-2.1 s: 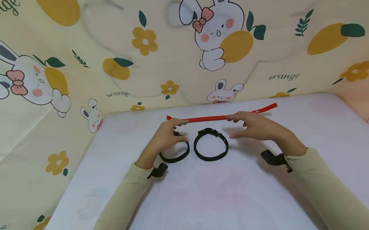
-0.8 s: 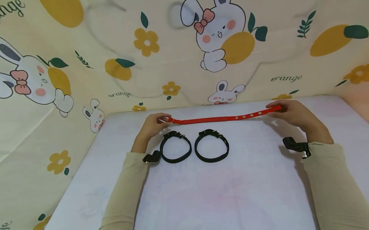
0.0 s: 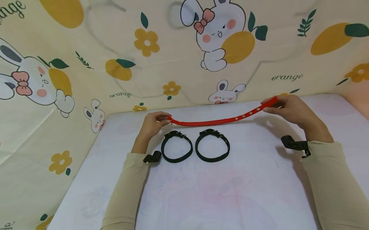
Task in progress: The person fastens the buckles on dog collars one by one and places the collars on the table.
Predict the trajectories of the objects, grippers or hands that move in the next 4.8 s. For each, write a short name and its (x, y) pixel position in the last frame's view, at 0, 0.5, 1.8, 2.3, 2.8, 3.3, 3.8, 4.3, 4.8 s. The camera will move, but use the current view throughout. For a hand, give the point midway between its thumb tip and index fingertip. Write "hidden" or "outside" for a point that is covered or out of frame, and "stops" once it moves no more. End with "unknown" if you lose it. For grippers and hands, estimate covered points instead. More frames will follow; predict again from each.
red dog collar: (222, 121) (220, 121) (213, 140) (210, 140) (211, 143) (211, 143) (213, 145) (211, 136) (212, 137)
left hand: (174, 119) (175, 109) (195, 116) (200, 117) (203, 121) (204, 120) (204, 119) (196, 112) (196, 113)
right hand: (266, 107) (264, 98) (225, 114) (217, 125) (214, 127) (213, 127) (211, 128) (217, 118) (218, 115)

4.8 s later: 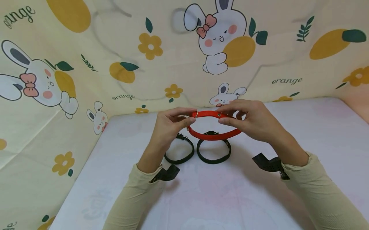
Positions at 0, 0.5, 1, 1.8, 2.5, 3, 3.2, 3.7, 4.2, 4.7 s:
red dog collar: (214, 137) (215, 140) (214, 141) (214, 140) (212, 143) (210, 146) (210, 146) (207, 152) (207, 141) (205, 141)
left hand: (198, 115) (200, 116) (207, 120) (199, 115) (201, 117) (205, 121) (205, 121) (202, 115) (198, 114) (202, 116)
right hand: (220, 117) (219, 118) (215, 125) (223, 118) (219, 121) (216, 125) (215, 126) (213, 121) (219, 114) (215, 119)

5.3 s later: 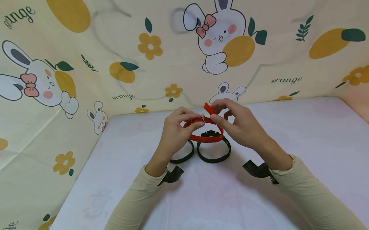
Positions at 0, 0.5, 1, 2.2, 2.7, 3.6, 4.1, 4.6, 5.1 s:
red dog collar: (206, 139) (204, 146) (206, 146) (209, 138) (207, 142) (207, 142) (215, 140) (216, 148) (218, 147)
left hand: (206, 121) (205, 119) (207, 121) (211, 122) (211, 123) (207, 118) (201, 113) (198, 111) (197, 111)
right hand: (213, 113) (216, 113) (212, 117) (213, 119) (213, 124) (211, 124) (214, 117) stops

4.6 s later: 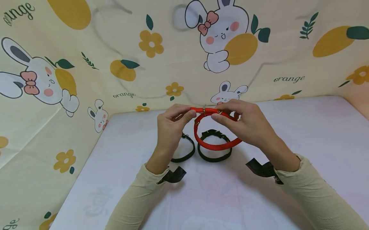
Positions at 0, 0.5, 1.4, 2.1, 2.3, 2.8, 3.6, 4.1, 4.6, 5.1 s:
left hand: (199, 110) (198, 109) (207, 116) (201, 111) (204, 113) (206, 116) (203, 113) (205, 111) (208, 112) (208, 113)
right hand: (216, 114) (217, 115) (217, 117) (220, 112) (220, 113) (215, 118) (217, 115) (220, 112) (221, 108) (219, 108)

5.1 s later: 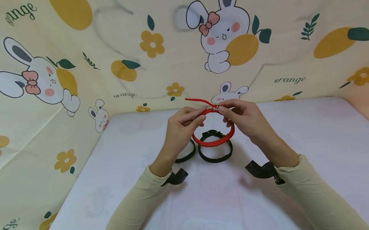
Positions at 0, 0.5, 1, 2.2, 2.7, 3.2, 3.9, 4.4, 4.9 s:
red dog collar: (213, 144) (212, 144) (212, 139) (209, 136) (207, 135) (211, 137) (209, 139) (209, 136) (208, 134)
left hand: (209, 113) (210, 115) (207, 112) (199, 109) (204, 116) (211, 122) (210, 121) (212, 121) (210, 118)
right hand: (220, 109) (219, 110) (219, 109) (222, 112) (219, 115) (213, 115) (217, 118) (217, 122) (213, 122)

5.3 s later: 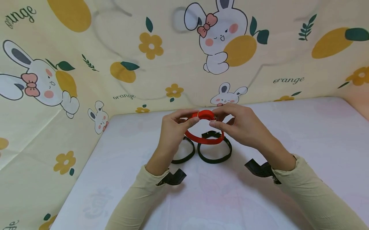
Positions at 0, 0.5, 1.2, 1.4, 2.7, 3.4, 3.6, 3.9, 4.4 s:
red dog collar: (206, 141) (207, 138) (207, 136) (205, 138) (209, 140) (199, 132) (196, 130) (195, 131) (195, 133)
left hand: (203, 114) (201, 113) (190, 106) (189, 105) (197, 120) (191, 118) (189, 117) (188, 119) (189, 123)
right hand: (214, 121) (217, 120) (219, 106) (222, 109) (224, 118) (212, 118) (209, 118) (208, 118) (208, 122)

